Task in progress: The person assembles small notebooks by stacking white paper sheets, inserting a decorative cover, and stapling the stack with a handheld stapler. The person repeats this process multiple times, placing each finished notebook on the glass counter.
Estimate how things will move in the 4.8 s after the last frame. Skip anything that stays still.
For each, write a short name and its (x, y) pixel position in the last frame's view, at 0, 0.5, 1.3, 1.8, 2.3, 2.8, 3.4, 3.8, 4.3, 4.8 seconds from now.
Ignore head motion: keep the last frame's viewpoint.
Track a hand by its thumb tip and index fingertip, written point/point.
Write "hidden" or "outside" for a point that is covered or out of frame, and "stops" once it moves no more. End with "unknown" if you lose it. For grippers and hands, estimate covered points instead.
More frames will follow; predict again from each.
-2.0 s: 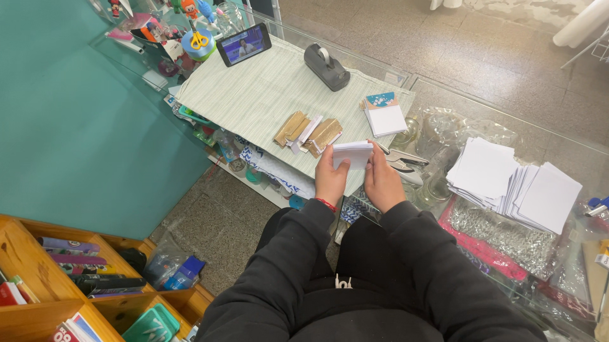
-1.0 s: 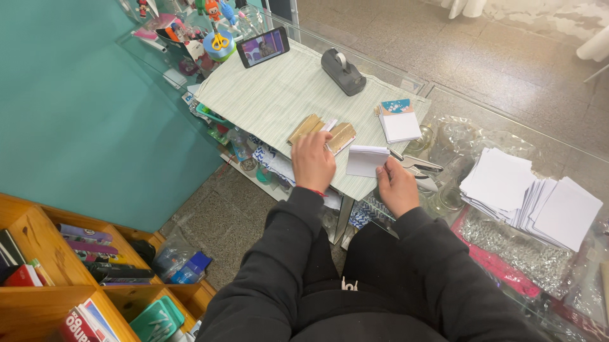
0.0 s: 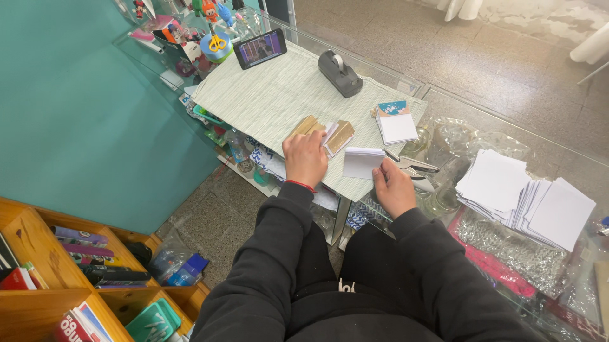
small stack of white paper sheets: (363, 162) (364, 163) (364, 170) (365, 176) (366, 178) (367, 177) (372, 161) (382, 163) (382, 164) (380, 149)
white and purple floral cover strip: (329, 133) (355, 129) (368, 146) (361, 150) (363, 157) (362, 157) (351, 153) (359, 158) (359, 162) (357, 157)
left hand: (320, 150)/(324, 136) (335, 133)/(344, 112) (352, 141)/(354, 137) (352, 145)/(351, 148) (354, 154)/(354, 155) (358, 160)/(351, 162) (349, 151)/(354, 154) (358, 157)/(359, 163) (360, 164)/(359, 162) (361, 156)/(361, 159)
right hand: (376, 172)/(380, 176) (376, 171)/(379, 176) (378, 171)/(375, 161) (385, 176)/(378, 157) (383, 176)/(375, 157) (385, 175)/(376, 157) (394, 164)/(395, 146) (391, 161)/(389, 161) (393, 160)/(391, 158) (393, 170)/(391, 148)

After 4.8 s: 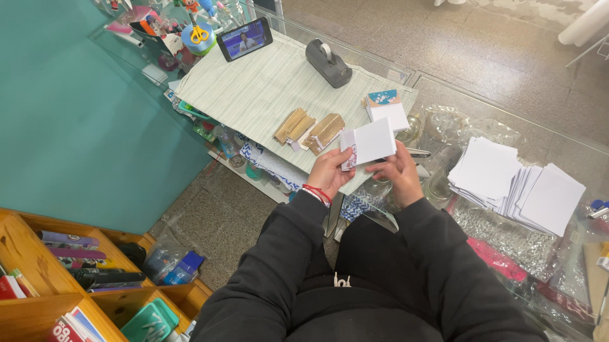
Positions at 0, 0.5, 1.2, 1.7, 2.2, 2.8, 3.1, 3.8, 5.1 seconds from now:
small stack of white paper sheets: (372, 142) (386, 158) (385, 147) (380, 146) (363, 139) (350, 126) stops
white and purple floral cover strip: (348, 150) (362, 162) (357, 152) (359, 160) (370, 158) (363, 147) stops
metal plier stapler: (417, 154) (417, 154) (417, 154) (417, 154) (417, 154) (417, 154) (381, 161) (374, 166) (375, 160)
left hand: (353, 148)/(353, 152) (367, 160)/(367, 165) (363, 149)/(363, 153) (356, 156)/(355, 153) (363, 168)/(363, 161) (357, 152)/(353, 146) (355, 149)/(351, 144) (358, 150)/(355, 143) (358, 152)/(356, 152)
right hand: (385, 163)/(383, 140) (363, 182)/(376, 141) (361, 171)/(370, 156) (366, 166)/(367, 172) (383, 158)/(383, 151) (390, 162)/(402, 140) (379, 166)/(404, 144) (370, 173)/(386, 159) (370, 165)/(391, 166)

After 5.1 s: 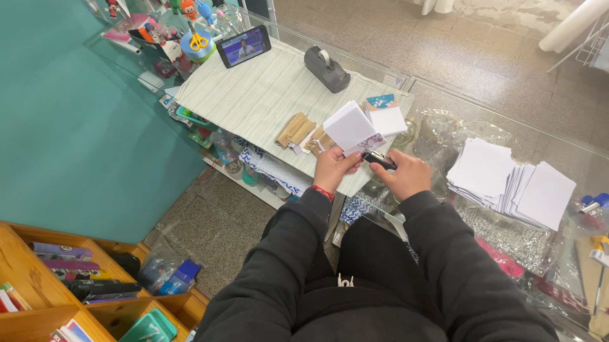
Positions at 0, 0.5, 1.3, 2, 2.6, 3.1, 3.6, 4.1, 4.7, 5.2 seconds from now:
small stack of white paper sheets: (350, 127) (344, 124) (353, 126) (372, 161) (390, 115) (387, 116) (393, 115) stops
white and purple floral cover strip: (365, 145) (357, 143) (355, 149) (351, 156) (388, 98) stops
left hand: (360, 153)/(357, 153) (354, 151)/(351, 149) (351, 152)/(346, 146) (348, 151)/(348, 139) (341, 145)/(346, 134) (349, 150)/(354, 146) (350, 153)/(356, 149) (409, 193)/(416, 192) (408, 195)/(417, 195) (410, 198)/(417, 198)
right hand: (371, 166)/(391, 167) (366, 173)/(385, 156) (365, 173)/(384, 153) (385, 158)/(397, 131) (406, 117)/(400, 109) (392, 121)/(396, 114) (457, 183)/(465, 160) (474, 184)/(471, 178) (471, 187)/(473, 176) (467, 183)/(472, 175)

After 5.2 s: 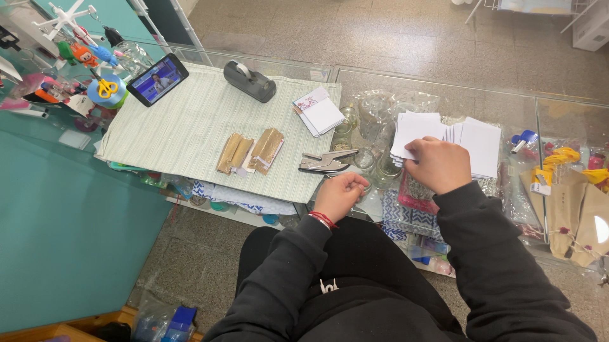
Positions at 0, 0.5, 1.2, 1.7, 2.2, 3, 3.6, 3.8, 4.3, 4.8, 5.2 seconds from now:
small stack of white paper sheets: hidden hidden (418, 133) (362, 153) (349, 175) (348, 175) (349, 171) (356, 177) (364, 174) (360, 172) (355, 171)
left hand: (360, 188)/(367, 186) (361, 189)/(367, 187) (362, 188)/(368, 187) (342, 161)/(359, 157) (352, 169)/(348, 168) (353, 168)/(349, 167) (350, 168)/(344, 168) (349, 168)/(353, 169) (362, 182)/(362, 171) stops
right hand: (407, 160)/(410, 150) (410, 155)/(411, 149) (409, 157)/(412, 155) (379, 173)/(370, 158) (414, 151)/(408, 133) (421, 145)/(424, 119) (395, 161)/(392, 157) (372, 173)/(370, 168) (362, 190)/(392, 144) (366, 189)/(379, 144) (359, 197)/(355, 160)

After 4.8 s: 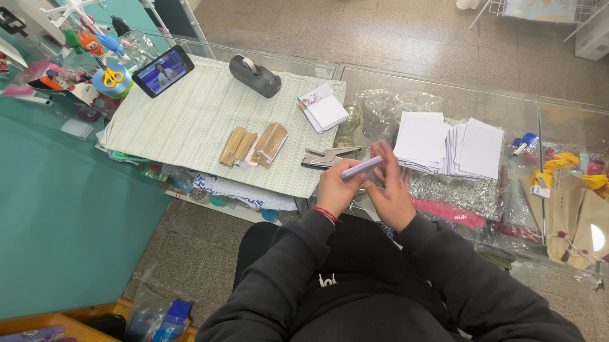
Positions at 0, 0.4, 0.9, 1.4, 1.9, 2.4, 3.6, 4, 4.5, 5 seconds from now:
small stack of white paper sheets: (362, 168) (357, 167) (352, 166) (352, 167) (351, 167) (351, 167) (340, 171) (305, 162) (302, 167) (300, 167)
left hand: (364, 175)/(363, 168) (363, 179)/(361, 166) (361, 173)/(350, 169) (361, 175)/(351, 171) (361, 175)/(351, 170) (361, 175)/(350, 171) (348, 176)/(336, 175) (301, 173)/(280, 146) (307, 175)/(284, 149) (302, 174)/(286, 150)
right hand: (368, 185)/(382, 140) (360, 193)/(357, 156) (418, 150)/(415, 121) (417, 148)/(418, 113) (420, 148)/(421, 115) (418, 148)/(425, 116) (359, 167)/(352, 161) (320, 177)/(315, 141) (310, 178)/(319, 142) (308, 184)/(310, 148)

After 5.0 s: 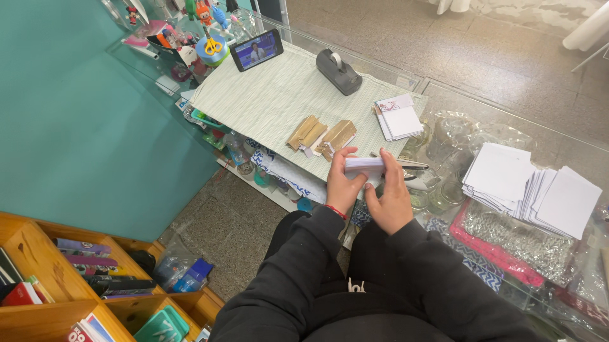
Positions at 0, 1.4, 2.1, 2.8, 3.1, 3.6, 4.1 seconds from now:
gold cover strip: hidden (340, 133) (340, 133) (349, 132) (351, 126) (375, 146) (378, 151)
left hand: (364, 175)/(355, 149) (360, 167)/(361, 150) (338, 159)/(352, 135) (347, 146)/(339, 130) (347, 138)/(343, 122) (361, 153)/(373, 134) (363, 162)/(375, 140)
right hand: (369, 187)/(383, 152) (376, 171)/(377, 159) stops

